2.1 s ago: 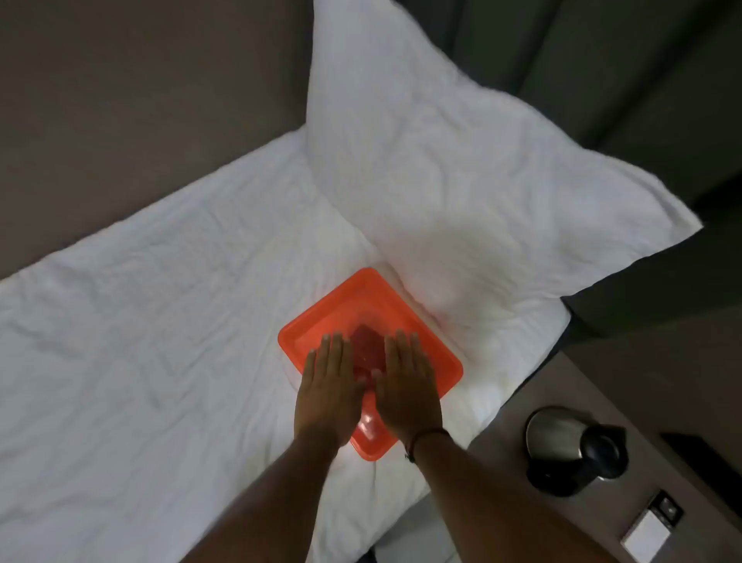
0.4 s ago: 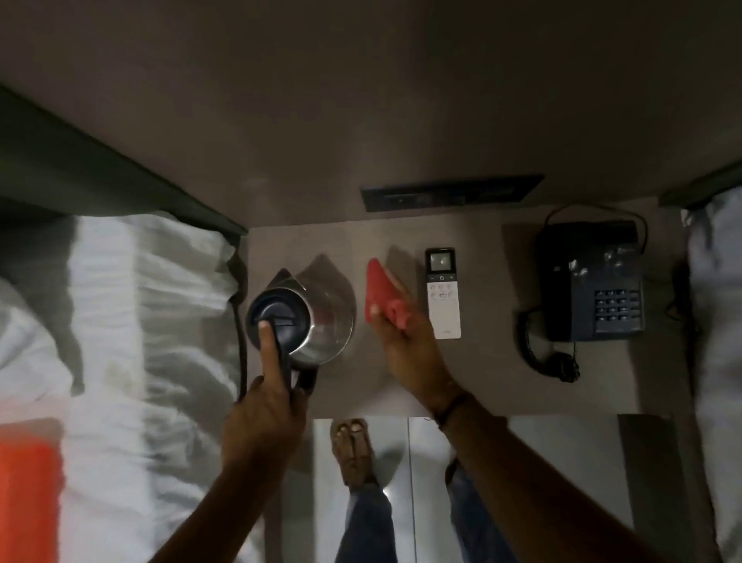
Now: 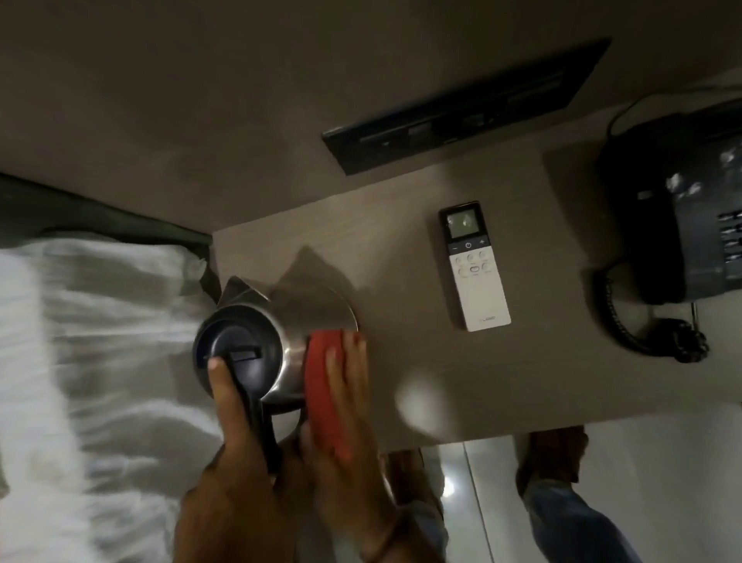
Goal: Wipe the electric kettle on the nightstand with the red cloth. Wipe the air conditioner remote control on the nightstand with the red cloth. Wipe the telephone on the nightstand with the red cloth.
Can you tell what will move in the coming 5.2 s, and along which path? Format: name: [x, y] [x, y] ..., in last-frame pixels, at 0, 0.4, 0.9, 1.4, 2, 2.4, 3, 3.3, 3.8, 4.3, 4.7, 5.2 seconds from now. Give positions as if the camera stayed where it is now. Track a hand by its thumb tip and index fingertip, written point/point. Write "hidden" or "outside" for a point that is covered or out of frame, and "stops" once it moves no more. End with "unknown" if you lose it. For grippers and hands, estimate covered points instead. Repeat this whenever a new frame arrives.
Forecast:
red cloth: [326, 389] [275, 263] [351, 362] [381, 356] [503, 428] [503, 187] [475, 207] [476, 260] [472, 228] outside [676, 133] [708, 251]
left hand: [323, 462]/[237, 356] [331, 464]/[245, 371] [300, 439]/[198, 356] [299, 441]/[204, 359] [341, 450]/[211, 369] [536, 312]/[442, 311] [509, 302]/[458, 309] [488, 303]/[457, 313] [506, 305]/[462, 315] [556, 299]/[460, 306] outside/[631, 258] [722, 265]/[631, 263]
right hand: [302, 412]/[327, 347] [251, 278]/[258, 284] [325, 367]/[365, 328] [350, 364]/[365, 326] [506, 424]/[518, 366] [494, 208]/[474, 182] [477, 220]/[452, 185] [489, 290]/[447, 251] [485, 272]/[450, 227] [720, 285]/outside [712, 159]/[673, 94] [715, 326]/[690, 244]

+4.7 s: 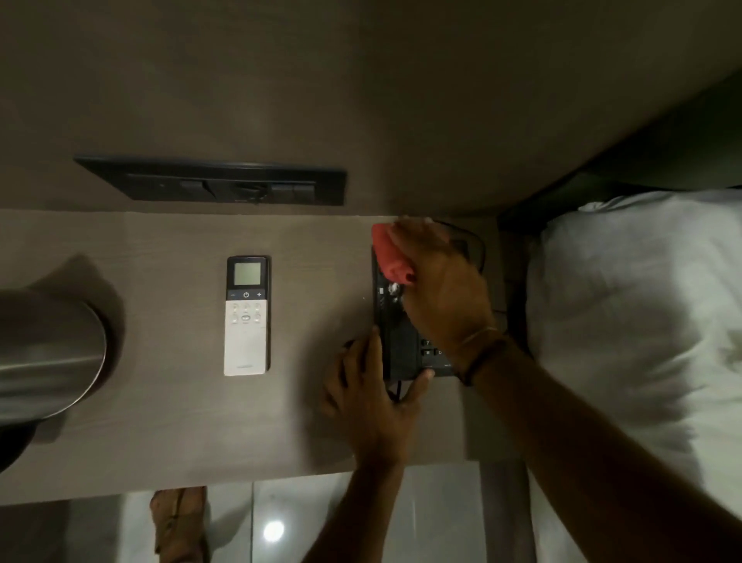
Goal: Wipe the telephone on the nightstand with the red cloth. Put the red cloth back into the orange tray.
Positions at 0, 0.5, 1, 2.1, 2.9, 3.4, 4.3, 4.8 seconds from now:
red cloth: [395, 252] [407, 344] [464, 375] [438, 252] [449, 263] [445, 256] [465, 331] outside
left hand: [433, 371]/[375, 337] [410, 357]/[371, 341] [426, 373]/[370, 337] [427, 373]/[371, 337] [424, 372]/[368, 336] [426, 373]/[371, 337] [439, 383]/[375, 340] [503, 488]/[420, 444]
right hand: [411, 278]/[397, 224] [399, 404]/[393, 337] [454, 378]/[443, 373] [449, 281]/[439, 229] [441, 295]/[430, 245] [437, 288]/[427, 238] [452, 355]/[438, 316] outside

